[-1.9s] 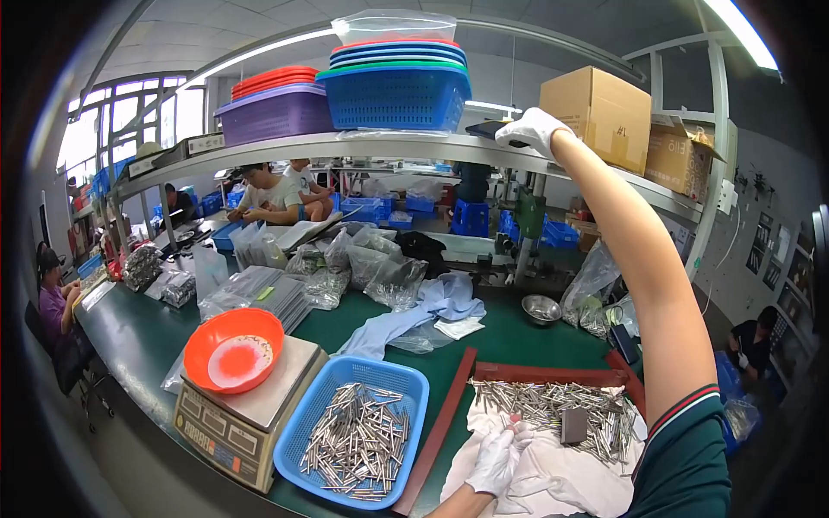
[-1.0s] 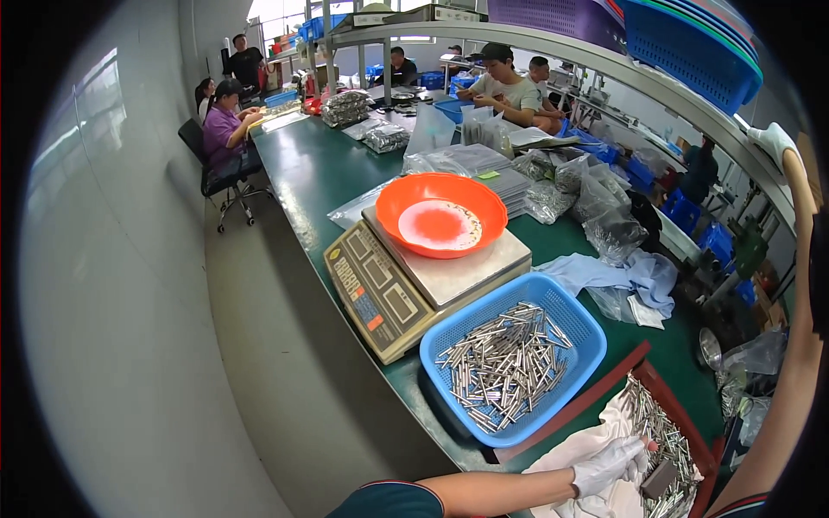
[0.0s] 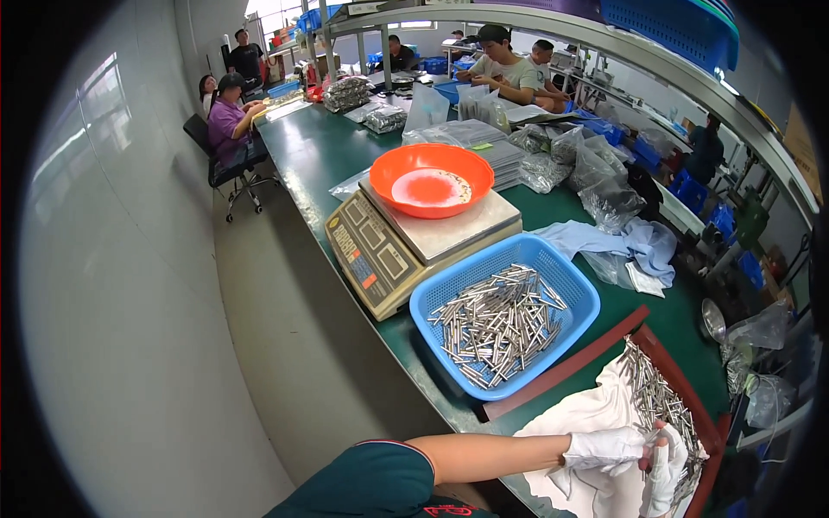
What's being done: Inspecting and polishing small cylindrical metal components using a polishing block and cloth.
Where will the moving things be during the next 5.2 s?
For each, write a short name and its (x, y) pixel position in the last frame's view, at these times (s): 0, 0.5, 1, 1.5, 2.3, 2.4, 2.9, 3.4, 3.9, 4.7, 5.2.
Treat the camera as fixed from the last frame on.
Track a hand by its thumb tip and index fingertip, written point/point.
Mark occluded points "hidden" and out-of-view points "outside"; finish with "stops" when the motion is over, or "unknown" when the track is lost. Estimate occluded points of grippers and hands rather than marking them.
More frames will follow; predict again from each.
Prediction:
small metal rod: hidden (655, 465) (650, 468) (645, 471) (641, 475) (640, 476) (642, 475) (648, 449) (633, 427) (630, 437) (633, 429)
left hand: (649, 453)/(640, 469) (638, 474)/(656, 453) (639, 477)/(673, 438) (629, 489)/(660, 453) (629, 493)/(658, 452) (627, 494)/(654, 454) (629, 492)/(653, 460) (637, 471)/(652, 441) (636, 444)/(636, 410) (629, 450)/(632, 427) (632, 421)/(631, 434)
right hand: (657, 442)/(654, 429) (657, 461)/(655, 458) (661, 458)/(657, 455) (653, 462)/(648, 453) (653, 464)/(646, 461) (651, 461)/(643, 458) (651, 465)/(643, 464) (677, 457)/(667, 459) (647, 469)/(682, 446) (647, 474)/(678, 429) (638, 477)/(677, 429)

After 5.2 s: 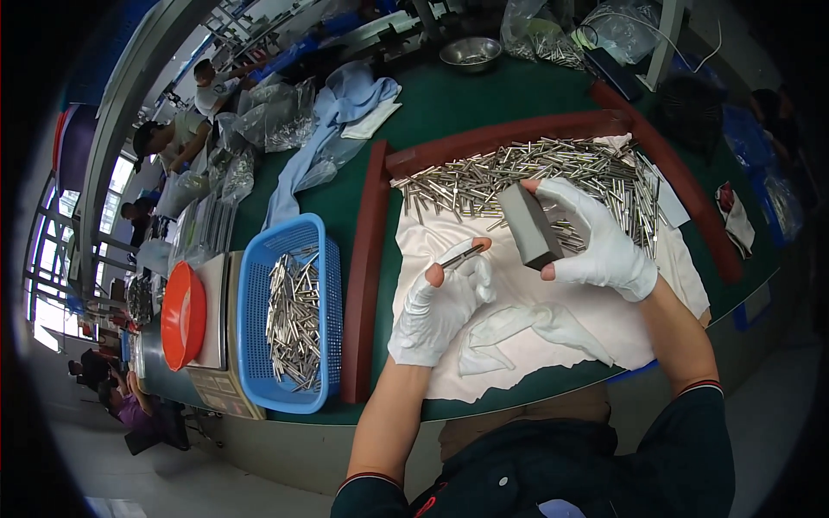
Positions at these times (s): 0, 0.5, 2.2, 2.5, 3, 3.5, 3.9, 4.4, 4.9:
gray polishing block: (530, 225) (530, 215) (560, 206) (553, 205) (517, 225) (503, 236) (496, 244) (489, 265) (493, 267)
small metal rod: (461, 256) (438, 242) (476, 258) (476, 261) (474, 247) (486, 254) (482, 255) (479, 262) (482, 265)
left hand: (424, 273)/(485, 247) (399, 243)/(466, 232) (487, 285)/(464, 229) (473, 289)/(479, 236) (473, 273)/(484, 240) (473, 266)/(476, 261) (472, 268)/(473, 262) (473, 268)/(472, 261) (475, 274)/(474, 268)
right hand: (538, 282)/(522, 185) (584, 228)/(528, 201) (617, 202)/(525, 190) (610, 197)/(524, 189) (541, 257)/(527, 180) (540, 260)/(519, 190) (534, 268)/(509, 200) (530, 285)/(499, 220) (528, 288)/(504, 221)

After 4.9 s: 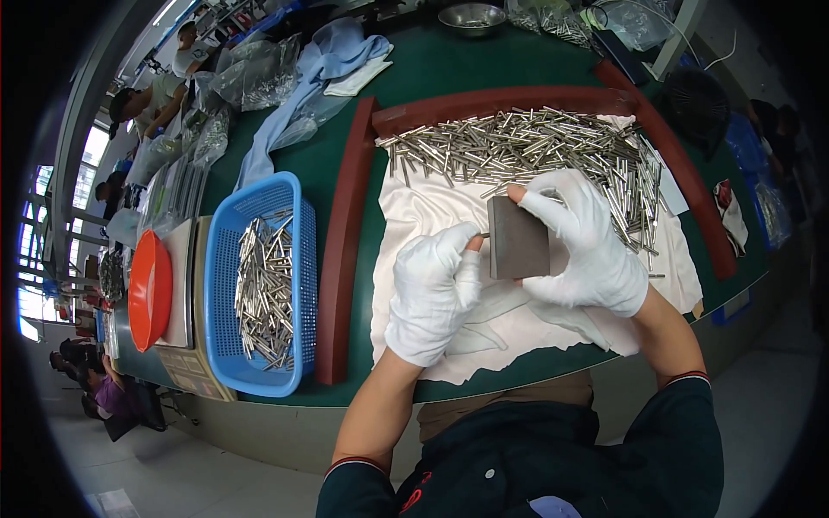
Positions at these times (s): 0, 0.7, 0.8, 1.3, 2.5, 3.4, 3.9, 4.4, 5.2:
gray polishing block: (518, 237) (574, 162) (576, 162) (550, 174) (527, 206) (523, 193) (574, 162) (534, 193) (518, 194)
small metal rod: (483, 236) (500, 239) (503, 239) (497, 229) (475, 227) (493, 237) (474, 207) (464, 208) (445, 198)
left hand: (473, 245)/(475, 238) (472, 247)/(474, 241) (473, 244)/(476, 238) (469, 235)/(472, 231) (469, 235)/(466, 228) (474, 242)/(478, 231) (446, 223)/(452, 215) (438, 220)/(451, 217) (493, 247)/(489, 244)
right hand: (531, 263)/(514, 188) (620, 154)/(554, 142) (622, 151)/(551, 141) (564, 184)/(547, 148) (510, 252)/(550, 167) (496, 236)/(549, 162) (556, 178)/(589, 136) (506, 233)/(564, 157) (498, 223)/(543, 157)

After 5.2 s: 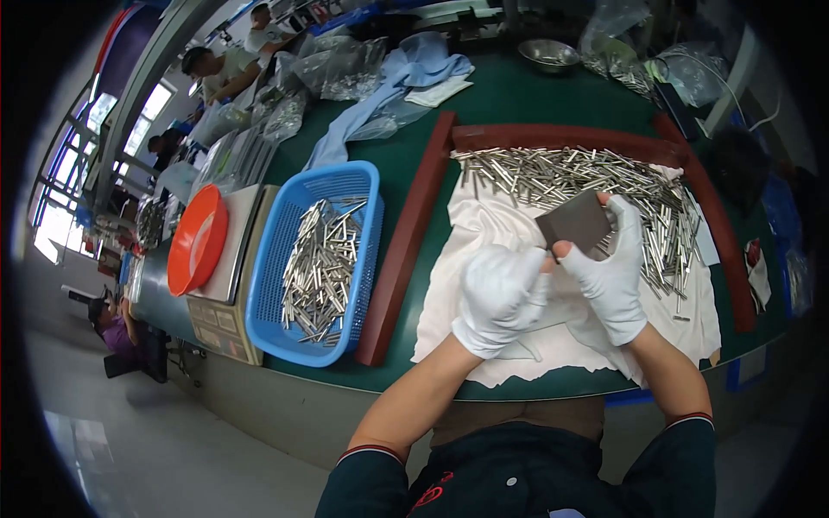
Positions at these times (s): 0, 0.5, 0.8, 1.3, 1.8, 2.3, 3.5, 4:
gray polishing block: (574, 223) (625, 190) (627, 191) (648, 176) (644, 175) (669, 164) (654, 173) (634, 177)
small metal rod: (513, 214) (503, 206) (493, 214) hidden hidden hidden hidden hidden
small metal rod: hidden hidden hidden hidden hidden hidden (542, 207) (513, 217)
left hand: (546, 264)/(544, 260) (471, 208)/(485, 204) (474, 229)/(480, 217) (312, 249)/(305, 212) (414, 320)/(427, 294) (527, 226)/(530, 219) (541, 189)/(537, 185) (524, 243)/(511, 205)
right hand: (553, 245)/(600, 194) (620, 194)/(641, 175) (612, 199)/(641, 173) (641, 185)/(659, 166) (642, 178)/(655, 165) (693, 175)/(655, 164) (675, 180)/(643, 171) (655, 178)/(624, 168)

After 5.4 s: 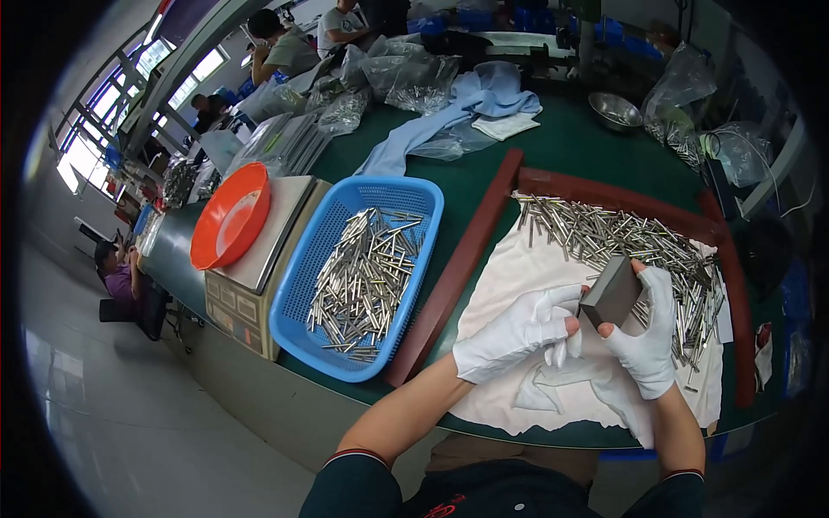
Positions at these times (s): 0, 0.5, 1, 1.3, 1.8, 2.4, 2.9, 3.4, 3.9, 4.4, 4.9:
gray polishing block: (611, 294) (604, 300) (611, 296) (608, 300) (607, 301) (609, 294) (611, 295) (610, 293) (610, 294) (606, 298) (639, 281)
small metal rod: (576, 315) (573, 314) (571, 317) (570, 318) (572, 316) (578, 329) (586, 335) (585, 333) (579, 332) (574, 333) (575, 305)
left hand: (581, 322)/(588, 290) (580, 331)/(573, 294) (577, 338)/(575, 290) (577, 334)/(578, 293) (580, 330)/(584, 299) (582, 340)/(582, 301) (590, 344)/(587, 303) (588, 344)/(582, 301) (584, 344)/(576, 300) (582, 347)/(575, 299) (580, 333)/(577, 285)
right hand: (591, 331)/(632, 264) (584, 335)/(625, 271) (589, 335)/(634, 267) (587, 338)/(628, 273) (587, 335)/(628, 273) (586, 327)/(632, 270) (590, 327)/(634, 273) (587, 325)/(633, 274) (587, 326)/(633, 273) (584, 329)/(630, 277) (609, 311)/(669, 260)

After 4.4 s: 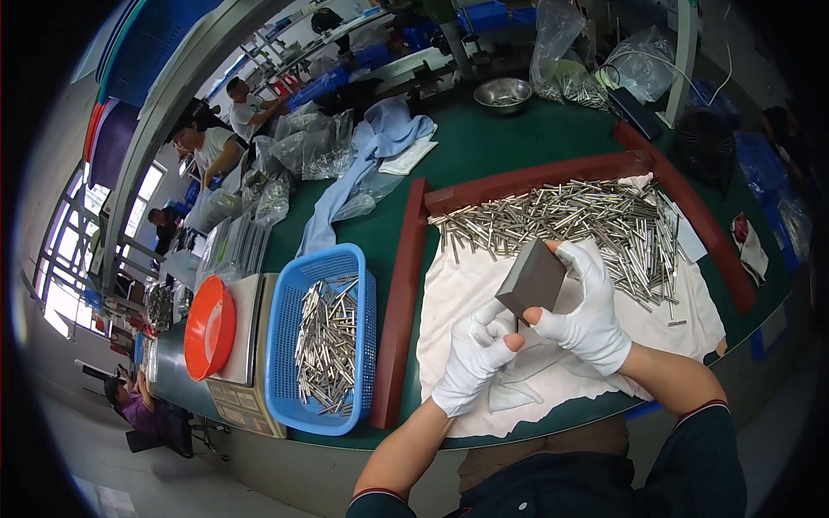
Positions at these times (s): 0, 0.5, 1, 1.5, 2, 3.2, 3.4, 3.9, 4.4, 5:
gray polishing block: (531, 280) (555, 251) (541, 273) (541, 273) (542, 275) (537, 275) (537, 276) (534, 278) (535, 285) (539, 273)
small metal rod: (516, 324) (503, 299) (514, 311) (522, 312) (522, 313) (513, 310) (509, 308) (501, 304) (502, 303) (518, 314)
left hand: (520, 336)/(511, 290) (508, 326)/(507, 277) (511, 325)/(509, 280) (526, 329)/(517, 285) (526, 331)/(518, 287) (513, 329)/(514, 284) (506, 323)/(518, 281) (494, 317)/(515, 276) (501, 325)/(514, 278) (518, 329)/(514, 282)
right hand: (520, 318)/(550, 248) (538, 291)/(578, 215) (524, 316)/(560, 236) (523, 318)/(566, 239) (522, 321)/(564, 240) (522, 320)/(560, 239) (521, 318)/(559, 239) stops

